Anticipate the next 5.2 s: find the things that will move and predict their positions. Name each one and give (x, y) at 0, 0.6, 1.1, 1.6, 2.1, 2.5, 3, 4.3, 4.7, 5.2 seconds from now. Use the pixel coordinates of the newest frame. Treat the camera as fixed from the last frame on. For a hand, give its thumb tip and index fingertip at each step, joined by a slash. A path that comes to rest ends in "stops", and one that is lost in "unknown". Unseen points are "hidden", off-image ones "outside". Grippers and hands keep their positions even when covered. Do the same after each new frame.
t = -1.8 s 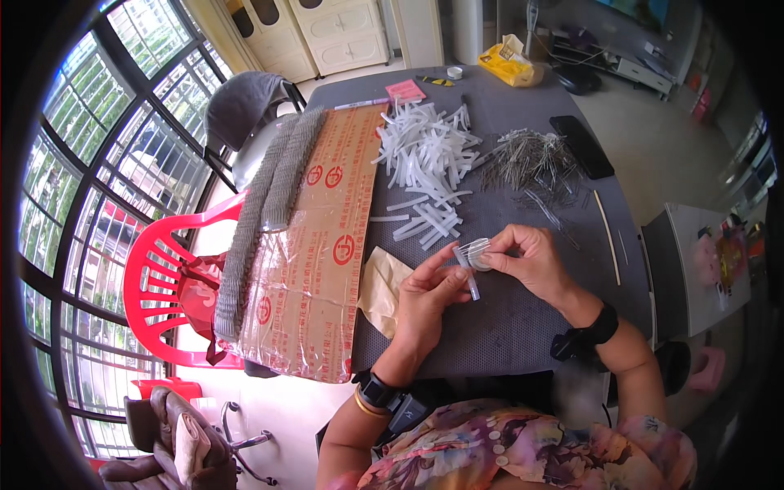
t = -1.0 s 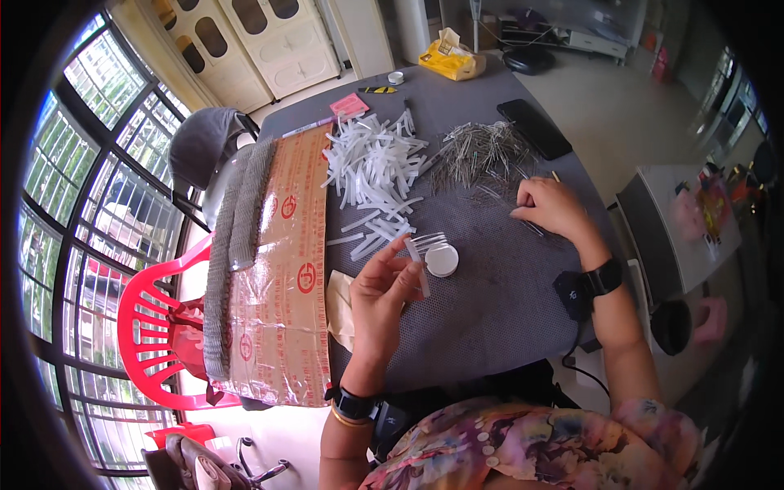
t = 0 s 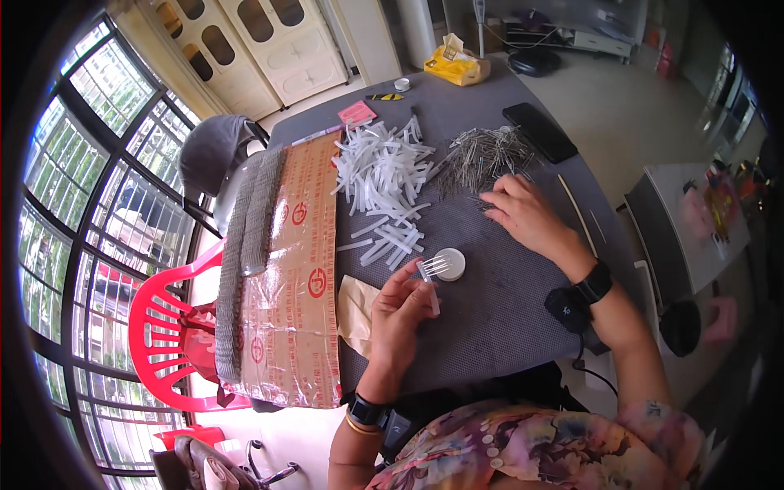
thin metal pin: hidden (464, 247) (456, 257) (438, 271) (437, 275) hidden hidden hidden hidden hidden
thin metal pin: hidden hidden hidden hidden hidden hidden (499, 204) (453, 260) (436, 271) (438, 278)
right hand: (492, 209)/(492, 197) (464, 235)/(468, 233) (457, 246)/(463, 242) (446, 266)/(454, 264) (449, 269)/(454, 268) (521, 218)/(526, 202) (507, 201)/(513, 197) (458, 249)/(460, 247) (446, 267)/(452, 265) (449, 272)/(457, 271)

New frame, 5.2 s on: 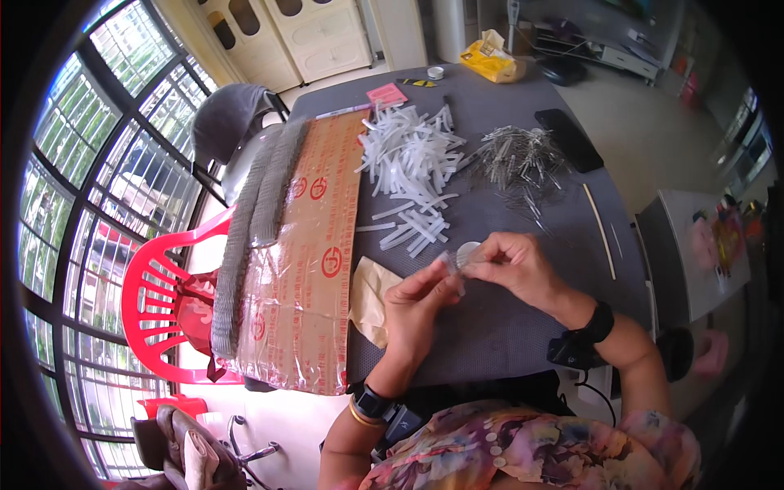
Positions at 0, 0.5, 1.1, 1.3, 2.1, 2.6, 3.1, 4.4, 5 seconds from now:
thin metal pin: hidden hidden (497, 245) (492, 235) (462, 266) (460, 264) (459, 265) hidden hidden
right hand: (473, 265)/(481, 265) (541, 226)/(551, 219) (503, 242)/(506, 236) (497, 232)/(502, 230) (475, 260)/(480, 257) (472, 259)/(477, 258) (472, 262)/(477, 263) (499, 225)/(501, 214) (514, 204)/(515, 204)

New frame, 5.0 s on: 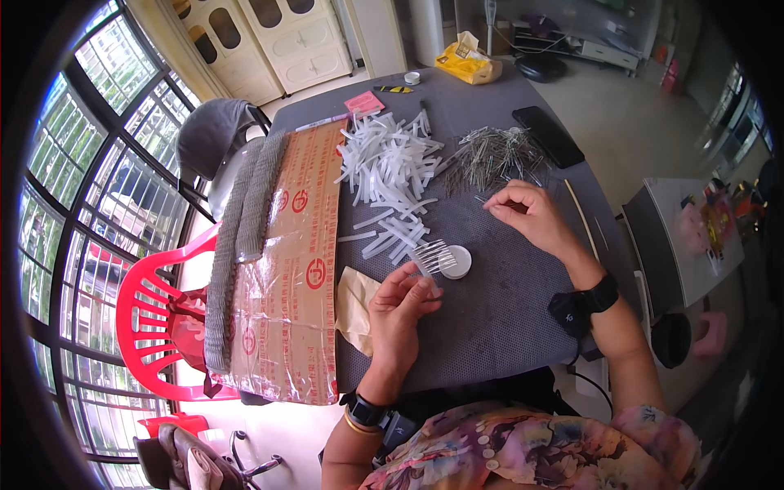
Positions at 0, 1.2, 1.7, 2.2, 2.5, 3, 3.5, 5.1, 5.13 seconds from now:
thin metal pin: hidden (478, 224) (455, 256) (455, 255) (447, 271) (442, 270) hidden hidden hidden
right hand: (495, 205)/(495, 205) (482, 225)/(485, 222) (462, 253)/(467, 247) (462, 251)/(468, 245) (458, 260)/(462, 263) (453, 267)/(458, 267) (498, 221)/(503, 202) (463, 249)/(471, 244) (463, 249)/(471, 245)

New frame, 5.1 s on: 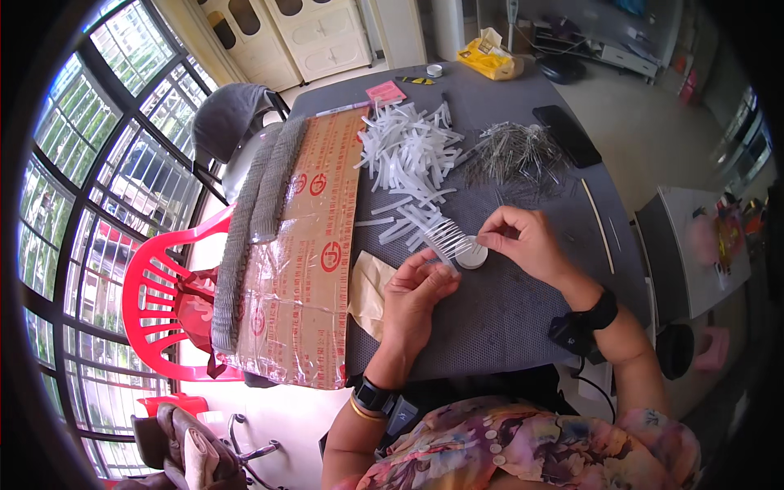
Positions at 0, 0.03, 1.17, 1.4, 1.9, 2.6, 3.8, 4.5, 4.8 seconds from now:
thin metal pin: (474, 245) (475, 245) (467, 266) hidden hidden hidden hidden hidden hidden
thin metal pin: hidden hidden hidden hidden hidden (513, 221) (471, 250) (460, 260) (458, 261)
right hand: (480, 240)/(488, 235) (480, 239)/(488, 237) (476, 269)/(475, 250) (537, 204)/(540, 194) (531, 192)/(526, 180) (516, 211)/(519, 209) (477, 248)/(486, 241) (470, 259)/(475, 258) (469, 259)/(475, 259)

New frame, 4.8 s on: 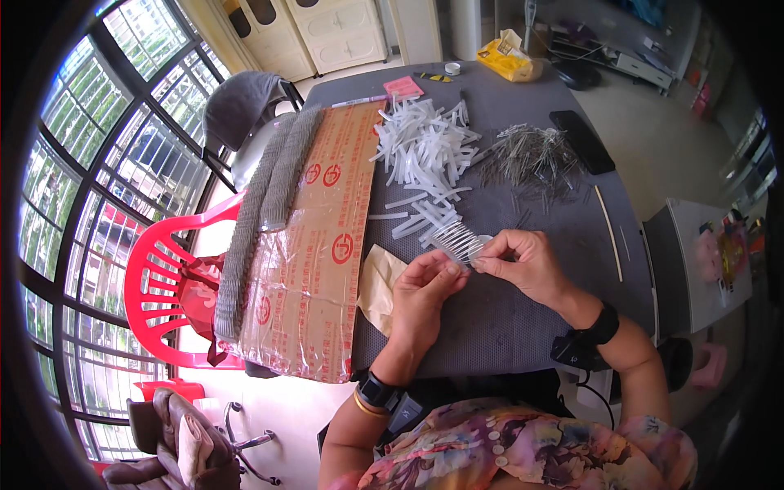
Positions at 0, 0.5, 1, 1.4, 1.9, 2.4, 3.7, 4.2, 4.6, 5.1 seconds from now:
translucent plastic comb strip with metal pins: (451, 251) (455, 254) (457, 259) (433, 251) (444, 255) (442, 253) (452, 251) (492, 255) (493, 248) (258, 227)
left hand: (452, 265)/(448, 251) (458, 265)/(454, 255) (454, 270)/(449, 254) (430, 260)/(423, 249) (440, 266)/(433, 252) (446, 264)/(440, 252) (451, 261)/(445, 254) (485, 277)/(482, 251) (487, 262)/(491, 262) (254, 219)/(252, 220)
right hand: (481, 259)/(487, 259) (516, 203)/(522, 191) (518, 210)/(515, 203) (495, 230)/(493, 225) (503, 216)/(505, 213) (484, 246)/(493, 240) (478, 259)/(484, 260) (494, 278)/(489, 201) (526, 256)/(499, 195) (518, 222)/(508, 195)

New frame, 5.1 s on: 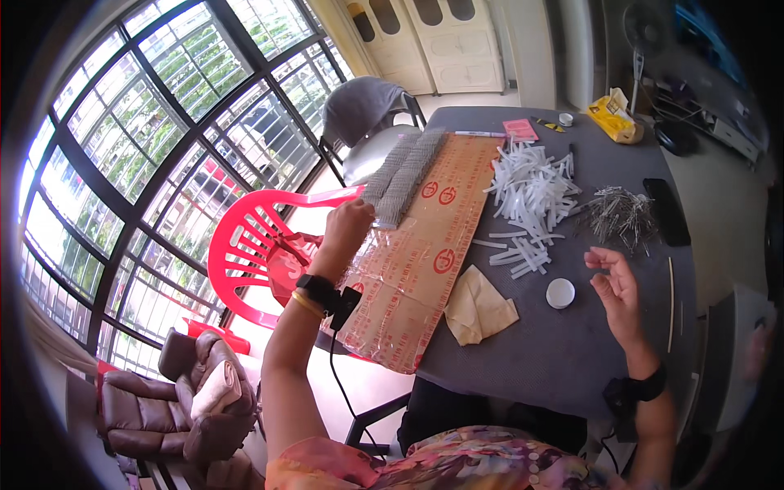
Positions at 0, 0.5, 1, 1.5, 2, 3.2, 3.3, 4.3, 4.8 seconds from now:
translucent white plastic strip: (490, 244) (490, 244) (490, 244) (499, 240) hidden (528, 321) (529, 318) (538, 313) (538, 311)
left hand: (370, 214)/(367, 214) (374, 229)/(375, 229) (469, 236)/(477, 229) (482, 243)/(483, 243) (490, 246)/(493, 238) (531, 316)/(530, 310) (532, 312)/(531, 304) (535, 305)/(539, 292) (536, 303)/(538, 285)
right hand: (596, 274)/(594, 249) (594, 275)/(593, 255) (638, 269)/(645, 256) (637, 287)/(637, 286) (617, 267)/(618, 263) (599, 262)/(601, 242) (595, 265)/(594, 247) (622, 278)/(619, 271) (609, 264)/(612, 263)

